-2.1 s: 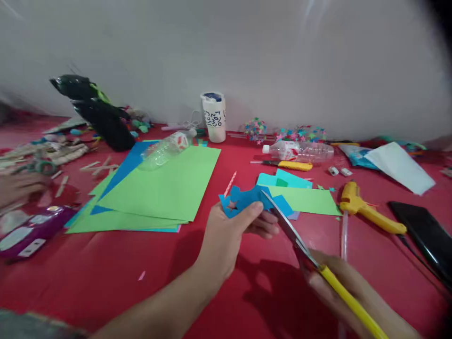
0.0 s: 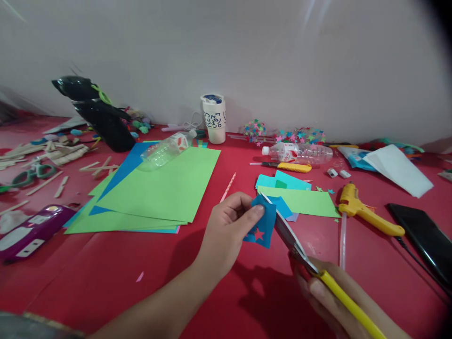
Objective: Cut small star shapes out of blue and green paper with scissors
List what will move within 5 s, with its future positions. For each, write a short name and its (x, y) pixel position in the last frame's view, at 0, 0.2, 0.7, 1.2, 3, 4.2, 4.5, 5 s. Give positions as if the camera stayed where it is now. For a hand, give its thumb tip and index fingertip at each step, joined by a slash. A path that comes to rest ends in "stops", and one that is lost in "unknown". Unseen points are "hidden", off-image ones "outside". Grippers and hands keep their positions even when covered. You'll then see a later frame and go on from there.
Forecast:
blue paper piece with star cutout: (261, 222) (262, 222) (262, 222) (263, 209) (238, 198) (240, 187) stops
left hand: (262, 209)/(257, 216) (263, 208)/(258, 217) (262, 207)/(259, 216) (259, 207)/(255, 209) (256, 205)/(265, 217) (254, 200)/(253, 216) stops
right hand: (311, 281)/(315, 301) (308, 277)/(315, 300) (307, 281)/(308, 298) (311, 272)/(320, 287) unknown

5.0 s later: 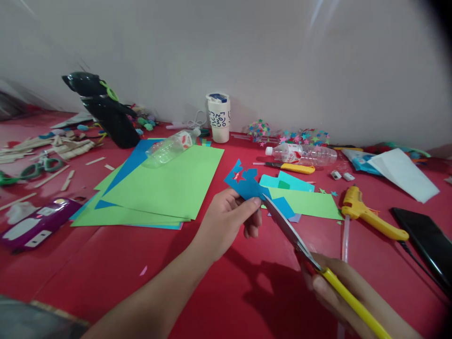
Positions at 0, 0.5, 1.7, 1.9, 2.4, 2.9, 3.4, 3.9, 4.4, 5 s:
blue paper piece with star cutout: (246, 185) (246, 184) (244, 186) (245, 191) (248, 195) (250, 196) (250, 196) (249, 195) (245, 191) (260, 178)
left hand: (260, 199)/(257, 210) (258, 199)/(255, 211) (256, 198)/(253, 203) (259, 202)/(258, 210) (262, 202)/(264, 208) (264, 202)/(267, 207) (266, 202)/(267, 207) (263, 202)/(264, 207) (257, 199)/(262, 206) (258, 196)/(257, 205)
right hand: (311, 277)/(312, 293) (309, 277)/(314, 294) (313, 280)/(316, 299) (316, 279)/(321, 300) (308, 277)/(305, 294) (300, 279)/(292, 269) (300, 280)/(294, 275) (300, 278)/(302, 298) (306, 279)/(309, 296) (310, 283)/(309, 297)

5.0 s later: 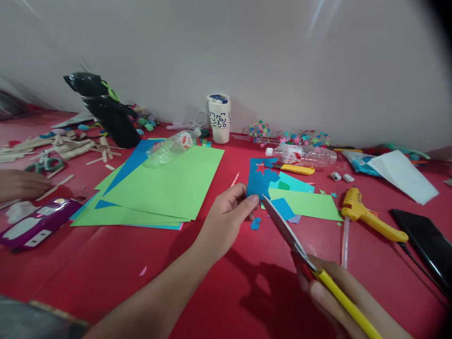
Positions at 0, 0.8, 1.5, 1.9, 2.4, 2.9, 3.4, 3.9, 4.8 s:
right hand: (310, 284)/(308, 298) (314, 283)/(323, 306) (309, 280)/(316, 302) (306, 283)/(311, 301) (304, 278)/(316, 302) (307, 279)/(317, 300) (314, 281)/(324, 301) (311, 281)/(303, 284) (307, 276)/(313, 297)

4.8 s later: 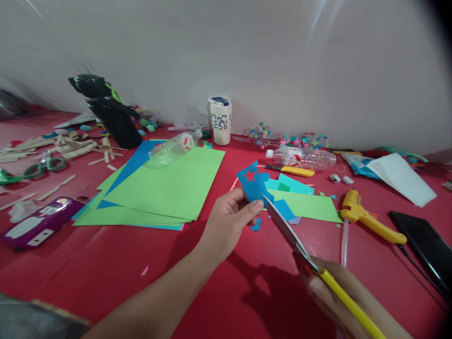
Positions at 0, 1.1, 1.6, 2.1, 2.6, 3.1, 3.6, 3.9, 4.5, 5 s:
blue paper piece with star cutout: (254, 184) (262, 186) (267, 182) (261, 181) (270, 186) (269, 191) (272, 196) (277, 191) (283, 206) (283, 207)
left hand: (262, 201)/(262, 207) (260, 206)/(262, 206) (261, 200)/(258, 204) (254, 196)/(248, 201) (254, 196)/(252, 198) (254, 196)/(252, 201) (259, 202)/(255, 209) (264, 203)/(261, 212) (261, 204)/(256, 208) (260, 205)/(257, 211)
right hand: (306, 276)/(313, 297) (314, 279)/(327, 302) (307, 276)/(319, 296) (308, 278)/(311, 296) (308, 282)/(313, 300) (303, 276)/(311, 296) (301, 271)/(315, 296) (301, 271)/(310, 295) (312, 285)/(320, 302) (313, 281)/(320, 303)

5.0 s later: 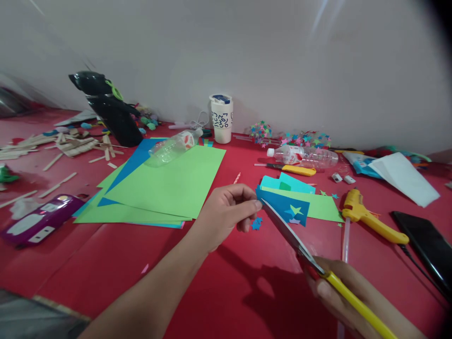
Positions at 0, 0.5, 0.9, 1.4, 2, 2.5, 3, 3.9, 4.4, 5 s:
yellow-handled scissors: (321, 270) (321, 270) (320, 269) (320, 269) (318, 270) (326, 269) (322, 268) (318, 266) (315, 268) (310, 262)
blue paper piece with star cutout: (285, 205) (286, 207) (285, 205) (285, 204) (280, 203) (281, 184) (281, 184) (281, 183) (281, 192) (275, 193)
left hand: (261, 203)/(258, 210) (260, 200)/(257, 206) (259, 199)/(258, 205) (260, 200)/(257, 205) (256, 190)/(253, 199) (258, 196)/(256, 202) (261, 197)/(259, 203) (261, 196)/(258, 203) (265, 204)/(260, 207) (268, 206)/(263, 211)
right hand: (315, 280)/(321, 302) (318, 278)/(328, 298) (317, 279)/(328, 298) (315, 278)/(323, 300) (313, 283)/(317, 300) (323, 281)/(305, 273) (314, 281)/(314, 301) (308, 276)/(318, 295) (310, 282)/(311, 295) (308, 275)/(315, 298)

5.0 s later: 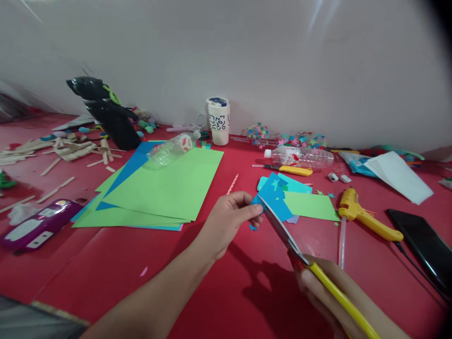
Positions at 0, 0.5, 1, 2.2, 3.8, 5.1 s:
yellow-handled scissors: (306, 262) (320, 244) (323, 238) (334, 240) hidden (320, 266)
blue paper piece with star cutout: (272, 194) (270, 201) (283, 235) stops
left hand: (264, 207)/(260, 212) (267, 215)/(261, 218) (288, 257)/(286, 255) (289, 233)/(282, 234) (265, 207)/(262, 210) (264, 208)/(263, 210)
right hand: (303, 274)/(312, 297) (311, 249)/(314, 276) (304, 252)/(321, 263) (322, 251)/(327, 267) unknown

